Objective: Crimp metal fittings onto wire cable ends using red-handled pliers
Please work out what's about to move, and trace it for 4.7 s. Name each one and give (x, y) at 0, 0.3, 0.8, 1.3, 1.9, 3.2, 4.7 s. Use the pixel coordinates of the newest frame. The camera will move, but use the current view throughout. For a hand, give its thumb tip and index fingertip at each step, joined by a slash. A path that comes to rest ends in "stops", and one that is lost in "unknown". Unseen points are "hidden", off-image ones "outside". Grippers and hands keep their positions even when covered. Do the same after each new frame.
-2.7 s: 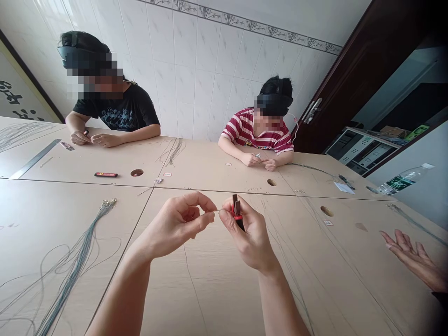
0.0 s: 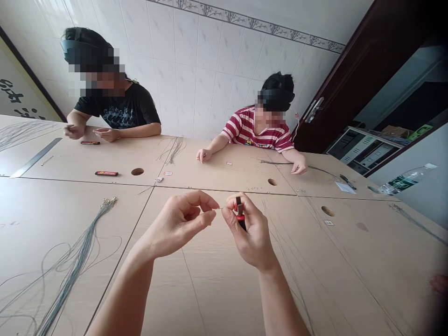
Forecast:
thin wire cable with metal fitting: (184, 254) (185, 254) (209, 250) (210, 249) (217, 251) (213, 253) (211, 249)
left hand: (213, 212)/(214, 213) (213, 212)/(214, 217) (204, 202)/(206, 205) (210, 201)/(204, 202) (219, 207)/(223, 213) (218, 201)/(220, 213) (216, 199)/(214, 212)
right hand: (226, 209)/(231, 218) (225, 209)/(231, 218) (226, 208)/(231, 216) (230, 207)/(232, 213) (229, 208)/(231, 215) (228, 210)/(230, 217) (228, 206)/(228, 208)

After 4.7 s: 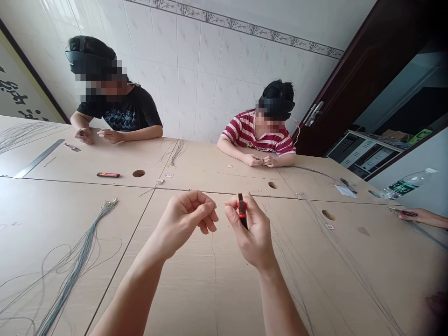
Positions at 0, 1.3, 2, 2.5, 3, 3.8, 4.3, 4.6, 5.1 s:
red-handled pliers: (242, 213) (241, 210) (231, 211) (229, 211) (231, 212) (240, 220) (243, 224) (243, 225) (238, 230)
thin wire cable with metal fitting: (213, 252) (220, 253) (206, 246) (208, 249) (211, 251) (214, 254) (218, 259) (186, 204) (195, 249)
left hand: (218, 202)/(215, 215) (218, 202)/(218, 211) (207, 195)/(207, 205) (210, 198)/(210, 207) (212, 203)/(212, 209) (220, 212)/(220, 214) (208, 222)/(200, 236) (179, 197)/(178, 213) (187, 187)/(183, 195)
right hand: (229, 209)/(229, 211) (226, 206)/(227, 217) (224, 209)/(228, 218) (226, 211)/(227, 218) (229, 211)/(232, 222) (233, 216)/(244, 230) (241, 222)/(252, 235) (241, 224)/(252, 236) (238, 229)/(246, 242)

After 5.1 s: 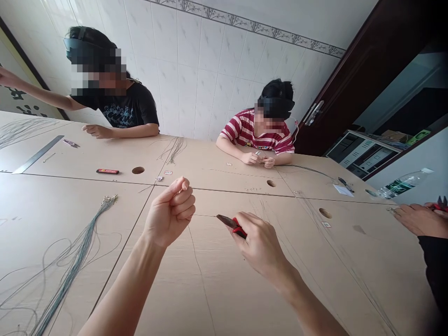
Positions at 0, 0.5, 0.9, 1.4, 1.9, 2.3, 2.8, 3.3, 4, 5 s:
red-handled pliers: (234, 226) (230, 235) (239, 235) (246, 241) (240, 246) (239, 244) (246, 239) (232, 237) (238, 243) (237, 241)
thin wire cable with metal fitting: (193, 243) (191, 252) (181, 254) (187, 288) (187, 288) (186, 287) (177, 278) (179, 282) (183, 287) (192, 284)
left hand: (186, 182)/(182, 190) (195, 189)/(191, 200) (205, 203)/(208, 215) (215, 243)/(195, 253) (201, 248)/(184, 260) (199, 249)/(182, 261) (197, 235)/(181, 250) (199, 237)/(187, 254) (202, 236)/(187, 251) (208, 235)/(209, 243)
right hand: (235, 225)/(242, 236) (237, 235)/(237, 243) (245, 236)/(245, 244) (253, 236)/(250, 248) (251, 239)/(245, 249) (247, 238)/(245, 250) (231, 242)/(228, 239) (214, 238)/(216, 245) (222, 241)/(225, 248) (221, 237)/(224, 244)

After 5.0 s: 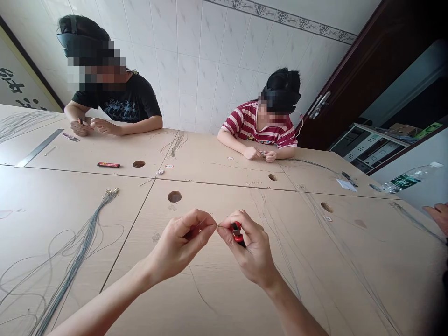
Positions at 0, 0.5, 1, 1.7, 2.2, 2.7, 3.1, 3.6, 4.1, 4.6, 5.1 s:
red-handled pliers: (237, 233) (241, 231) (241, 234) (236, 230) (226, 213) (236, 208) (239, 210) (245, 214) (244, 218) (248, 216) (245, 214)
thin wire cable with metal fitting: (192, 274) (191, 278) (190, 275) (189, 271) (187, 253) (189, 235) (163, 220) (177, 262) (169, 270) (161, 283) (159, 288)
left hand: (208, 227)/(209, 235) (208, 229)/(208, 237) (207, 229)/(206, 231) (208, 226)/(208, 232) (209, 204)/(206, 213) (195, 190)/(197, 198) (138, 168)/(123, 162) (225, 216)/(229, 210) (216, 203)/(213, 215) (220, 206)/(218, 219) (217, 216)/(221, 216)
right hand: (222, 229)/(224, 236) (224, 227)/(225, 234) (224, 228)/(228, 240) (220, 226)/(225, 240) (219, 210)/(217, 215) (222, 203)/(226, 212) (226, 205)/(227, 214) (230, 208)/(233, 219) (227, 214)/(232, 224) (231, 212)/(234, 222) (229, 210)/(233, 224)

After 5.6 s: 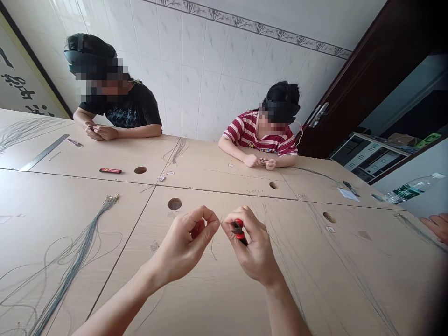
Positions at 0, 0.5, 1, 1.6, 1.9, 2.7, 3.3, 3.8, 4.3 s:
red-handled pliers: (238, 230) (237, 232) (241, 232) (231, 235) (220, 245) (234, 234) (230, 235) (218, 247) (229, 236)
thin wire cable with metal fitting: (161, 294) (169, 274) (162, 298) (160, 295) (166, 276) (156, 297) (159, 293) (161, 284) (155, 296)
left hand: (217, 222)/(212, 235) (214, 217)/(210, 231) (219, 230)/(219, 226) (211, 226)/(207, 239) (213, 227)/(203, 238) (208, 232)/(210, 231) (204, 232)/(207, 239) (205, 233)/(198, 240) (202, 235)/(206, 232)
right hand: (230, 227)/(229, 235) (232, 230)/(227, 235) (228, 228)/(228, 235) (228, 231)/(222, 238) (229, 232)/(215, 240) (228, 231)/(225, 238) (225, 231)/(221, 238) (227, 234)/(212, 242) (223, 234)/(220, 241)

